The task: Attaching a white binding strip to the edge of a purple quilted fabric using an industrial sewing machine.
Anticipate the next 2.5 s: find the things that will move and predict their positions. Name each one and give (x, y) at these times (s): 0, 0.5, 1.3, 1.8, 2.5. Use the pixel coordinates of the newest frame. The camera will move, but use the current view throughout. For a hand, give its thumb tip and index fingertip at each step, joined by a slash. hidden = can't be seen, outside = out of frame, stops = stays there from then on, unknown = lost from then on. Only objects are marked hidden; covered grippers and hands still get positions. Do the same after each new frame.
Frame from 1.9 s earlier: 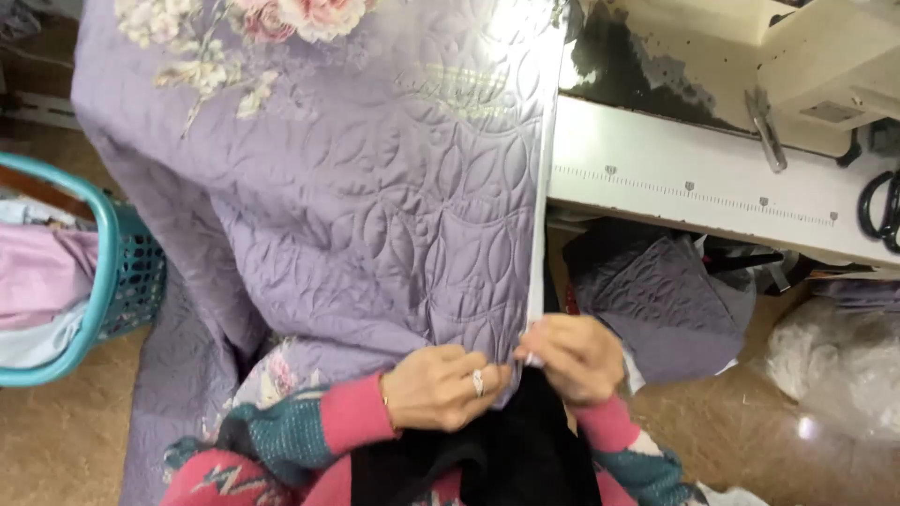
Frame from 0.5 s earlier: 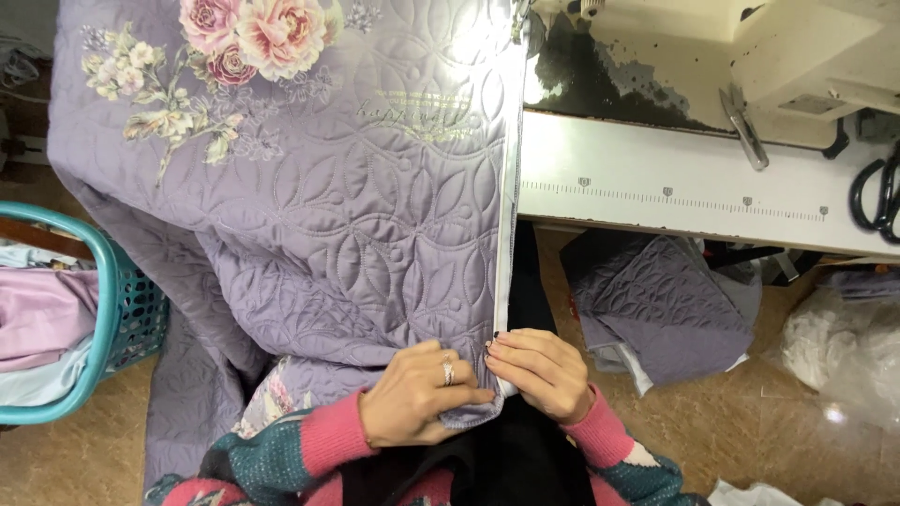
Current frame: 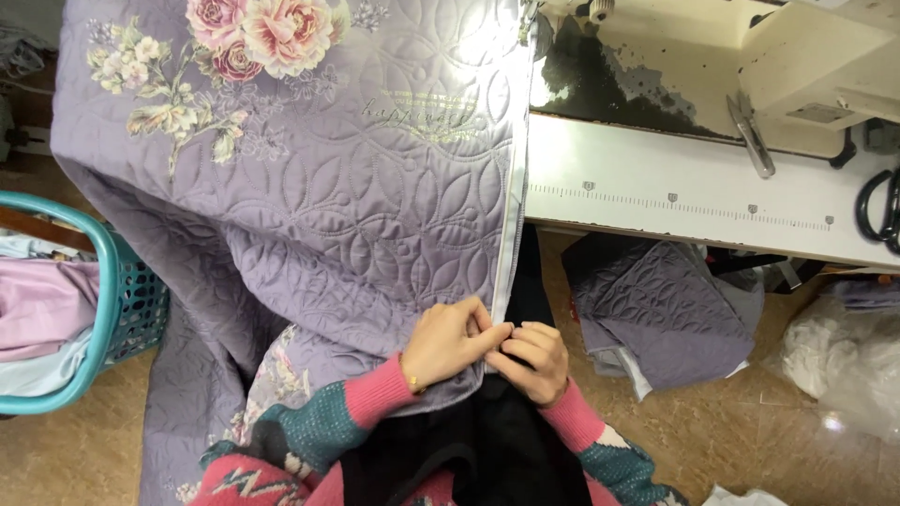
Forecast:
white binding strip: (508, 246) (498, 260) (513, 276) (514, 282) (513, 275)
left hand: (509, 329)/(484, 335) (489, 339)/(501, 348) (510, 397)/(520, 409) (511, 404)/(523, 427) (518, 399)/(522, 425)
right hand: (489, 358)/(490, 356) (502, 294)/(499, 288) (491, 340)/(474, 329) (501, 362)/(497, 351) (499, 359)/(505, 358)

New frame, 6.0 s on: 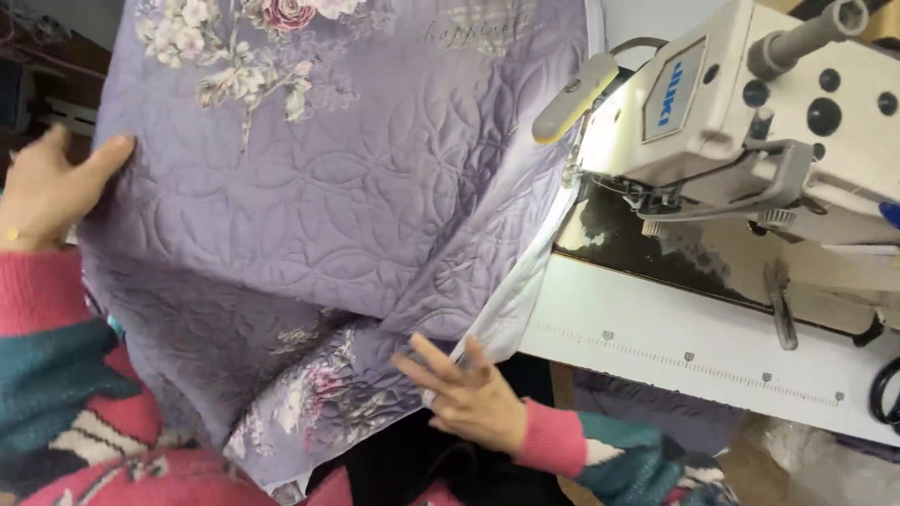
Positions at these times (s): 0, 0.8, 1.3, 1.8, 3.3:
purple quilted floral fabric: (316, 211) (368, 185) (362, 126) (386, 136) (335, 340)
white binding strip: (509, 288) (556, 326) (566, 325) (576, 323) (528, 470)
left hand: (129, 139)/(81, 171) outside outside outside outside
right hand: (436, 411)/(432, 391) (522, 441)/(493, 437) unknown

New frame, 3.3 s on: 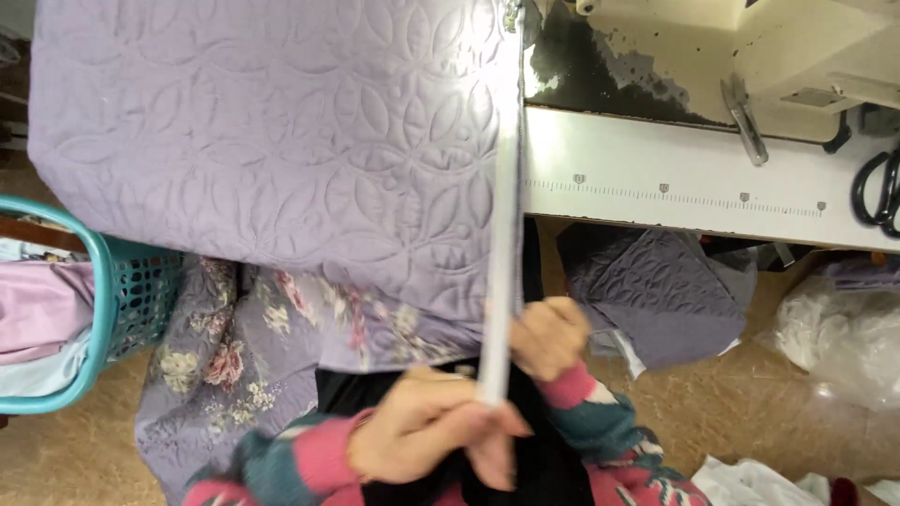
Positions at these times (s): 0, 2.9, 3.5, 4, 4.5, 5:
purple quilted floral fabric: (295, 183) (425, 77) (369, 55) (301, 66) (316, 127) (266, 158)
white binding strip: (501, 253) (514, 88) (501, 104) (545, 75) (535, 209) (468, 182)
right hand: (513, 338)/(497, 317) (517, 72)/(507, 78) (490, 125)/(497, 103) (535, 216)/(491, 242) (485, 349)/(482, 305) (463, 266)/(456, 268)

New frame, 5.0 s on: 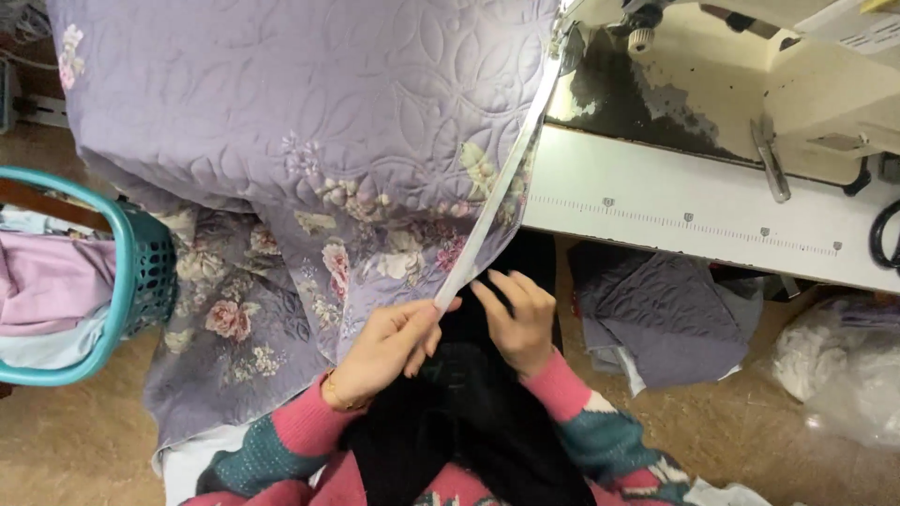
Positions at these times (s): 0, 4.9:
purple quilted floral fabric: (302, 176) (344, 129)
white binding strip: (492, 211) (565, 207)
left hand: (431, 309)/(452, 326) outside
right hand: (481, 291)/(474, 293) (537, 349)/(536, 295)

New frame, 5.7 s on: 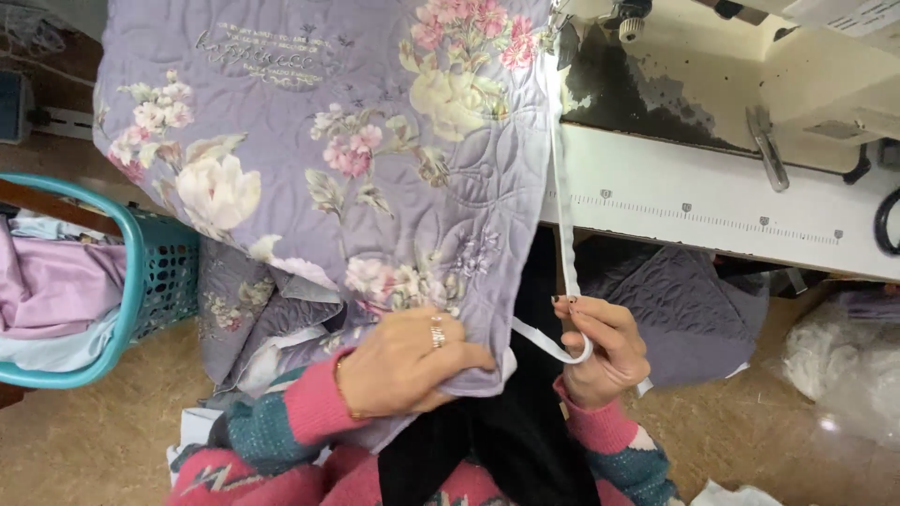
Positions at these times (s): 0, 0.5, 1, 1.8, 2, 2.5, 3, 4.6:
purple quilted floral fabric: (330, 176) (335, 186) (339, 184) (343, 174) (343, 169) (344, 165) (331, 158) (416, 112)
white binding strip: (567, 246) (525, 251) (525, 254) (525, 243) (521, 241) (516, 236) (524, 232) (537, 159)
left hand: (470, 389)/(489, 362) (489, 350)/(497, 347) (485, 339)/(503, 336) (499, 355)/(501, 359) (496, 357)/(504, 360) (487, 378)/(501, 361) (492, 377)/(511, 355) unknown
right hand: (565, 335)/(574, 318) (507, 359)/(498, 349) (510, 386)/(506, 379) (524, 326)/(526, 330) (512, 312)/(512, 317) (513, 330)/(505, 335) (507, 337)/(508, 336) (525, 251)/(536, 243)

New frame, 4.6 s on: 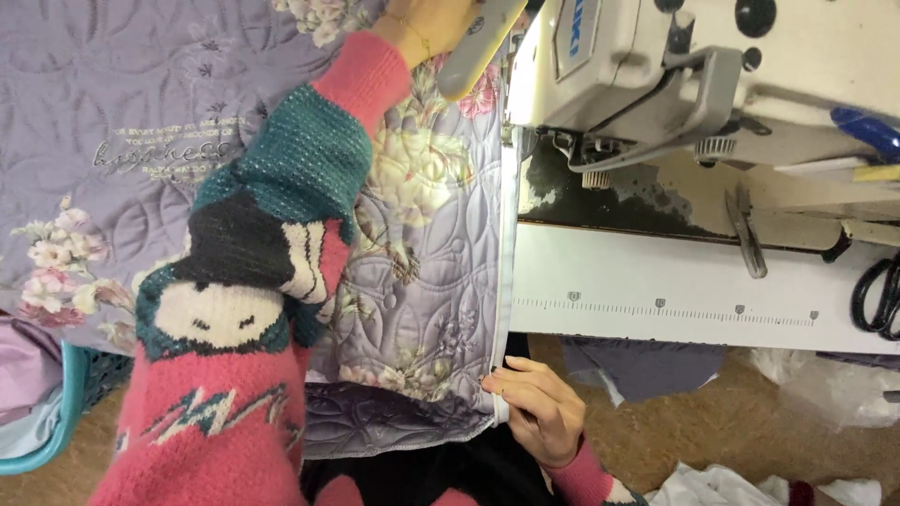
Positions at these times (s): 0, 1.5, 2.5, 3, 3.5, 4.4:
purple quilted floral fabric: (366, 225) (289, 108) (293, 193) (257, 274) (257, 274) (260, 260)
white binding strip: (505, 281) (516, 266) (542, 347) (477, 328) (494, 300) (514, 377)
right hand: (494, 390)/(505, 391) (494, 328)/(488, 268) outside/(527, 472) (519, 357)/(507, 372) (525, 337)/(547, 325) (505, 312)/(543, 284)

